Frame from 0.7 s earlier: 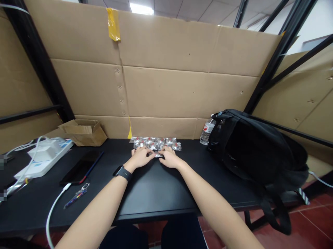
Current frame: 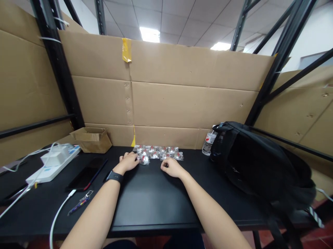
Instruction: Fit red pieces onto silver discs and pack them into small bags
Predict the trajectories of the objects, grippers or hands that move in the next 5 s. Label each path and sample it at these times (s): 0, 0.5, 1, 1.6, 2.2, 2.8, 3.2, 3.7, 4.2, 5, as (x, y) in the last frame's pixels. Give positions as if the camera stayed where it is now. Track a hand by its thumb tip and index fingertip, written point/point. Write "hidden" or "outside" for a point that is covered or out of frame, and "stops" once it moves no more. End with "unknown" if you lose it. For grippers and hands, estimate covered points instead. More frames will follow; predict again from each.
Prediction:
left hand: (139, 161)/(138, 161) (141, 167)/(138, 163) (133, 200)/(135, 183) (134, 199)/(135, 183) (136, 193)/(135, 179) (136, 180)/(135, 169) unknown
right hand: (163, 168)/(162, 169) (160, 183)/(159, 169) (182, 201)/(181, 185) (182, 195)/(183, 182) (183, 192)/(185, 180) (188, 177)/(188, 169) (193, 159)/(190, 156) (192, 149)/(191, 150) (192, 147)/(191, 148) (175, 153)/(175, 151)

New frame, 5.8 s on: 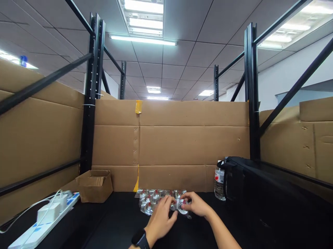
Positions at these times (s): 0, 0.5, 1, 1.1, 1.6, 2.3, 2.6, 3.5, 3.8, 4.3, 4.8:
small clear plastic bag: (182, 205) (175, 211) (174, 207) (174, 209) (173, 208) (173, 206) (173, 207) (170, 207) (178, 201) (168, 214) (126, 200)
silver disc with red piece: hidden hidden hidden hidden hidden hidden hidden hidden (177, 217) (177, 217) (180, 230)
left hand: (175, 211)/(177, 206) (173, 211)/(173, 204) (172, 210)/(171, 202) (173, 211)/(171, 202) (166, 215)/(167, 204) (163, 213)/(168, 208) (165, 212)/(167, 208) (159, 205)/(161, 200) (167, 213)/(168, 203) (163, 202)/(161, 196) (123, 200)/(125, 194)
right hand: (183, 209)/(180, 202) (174, 211)/(172, 203) (176, 212)/(173, 201) (175, 212)/(173, 204) (175, 215)/(174, 208) (178, 212)/(177, 200) (177, 213)/(178, 200) (175, 200)/(177, 194) (183, 190)/(182, 187) (173, 202)/(172, 194) (173, 244)/(170, 235)

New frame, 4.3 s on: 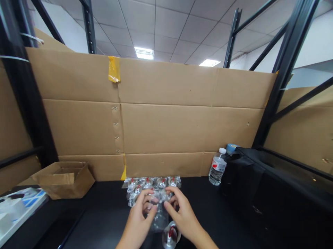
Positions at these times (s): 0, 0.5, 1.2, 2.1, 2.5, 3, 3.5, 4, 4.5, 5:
small clear plastic bag: (160, 210) (112, 189) (108, 193) stops
small clear plastic bag: hidden (165, 192) (165, 192) (162, 192) (161, 198) (167, 200) (162, 203) (160, 203) (158, 203) (172, 186)
silver disc with red piece: (170, 237) (166, 228) (161, 230) stops
silver disc with red piece: (175, 232) (173, 225) (170, 225) stops
left hand: (154, 202)/(152, 192) (106, 193)/(109, 185) (130, 197)/(129, 185) (158, 209)/(157, 193) (157, 209)/(159, 203) (161, 214)/(163, 203) (159, 207)/(159, 196) (157, 203)/(157, 202) (155, 203)/(154, 204) (151, 212)/(156, 205)
right hand: (166, 203)/(165, 191) (164, 238)/(161, 227) (166, 210)/(164, 196) (169, 199)/(168, 196) (169, 198)/(168, 201) (167, 198)/(168, 203) (166, 199)/(167, 202) (167, 200)/(167, 204) (166, 202)/(165, 202) (177, 188)/(175, 192)

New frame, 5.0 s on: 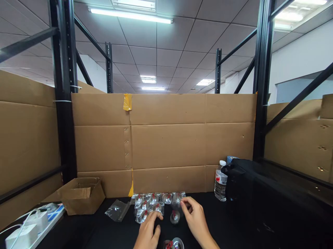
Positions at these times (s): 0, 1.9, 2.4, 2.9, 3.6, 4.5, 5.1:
small clear plastic bag: (177, 202) (112, 204) stops
small clear plastic bag: (180, 196) (181, 198) (183, 202) (184, 203) (171, 215) (175, 219) (172, 219)
right hand: (181, 202)/(180, 206) (187, 212)/(180, 200) (188, 212)/(181, 201) (188, 206)/(185, 204) (171, 212)/(167, 213) (176, 205)/(176, 209) (179, 203)/(176, 203)

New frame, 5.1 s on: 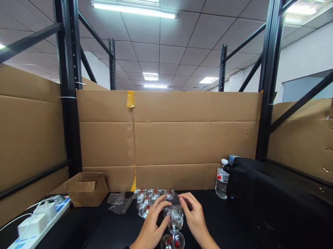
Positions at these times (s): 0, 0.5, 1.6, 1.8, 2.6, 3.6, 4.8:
small clear plastic bag: (145, 211) (145, 211) (145, 211) (145, 211) hidden (162, 214) (164, 211)
small clear plastic bag: (174, 213) (138, 187) (121, 198) (117, 200) stops
silver disc with red piece: (173, 212) (173, 212) (181, 209) (182, 210) hidden hidden hidden
left hand: (169, 216)/(171, 206) (137, 191)/(138, 186) (127, 194)/(125, 188) (134, 195)/(135, 188) (158, 211)/(160, 203) (162, 206)/(161, 207) (165, 208)/(161, 213)
right hand: (181, 199)/(178, 198) (184, 202)/(179, 195) (181, 211)/(176, 206) (181, 212)/(176, 208) outside/(154, 232) (165, 217)/(166, 216) (164, 227)/(165, 202)

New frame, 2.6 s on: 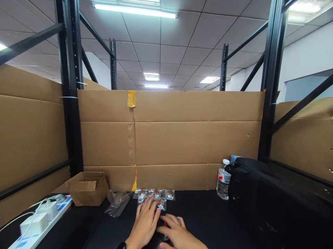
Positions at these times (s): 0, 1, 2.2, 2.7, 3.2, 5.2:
small clear plastic bag: hidden (163, 214) (165, 212) (165, 208) (169, 213) (170, 206)
left hand: (158, 211)/(161, 203) (163, 206)/(162, 207) (166, 208)/(161, 213) (161, 203)/(162, 200) (162, 209)/(164, 203) unknown
right hand: outside/(154, 232) (166, 217)/(167, 216) (165, 228)/(166, 202) (173, 205)/(170, 204) (176, 204)/(174, 209) (176, 204)/(175, 207)

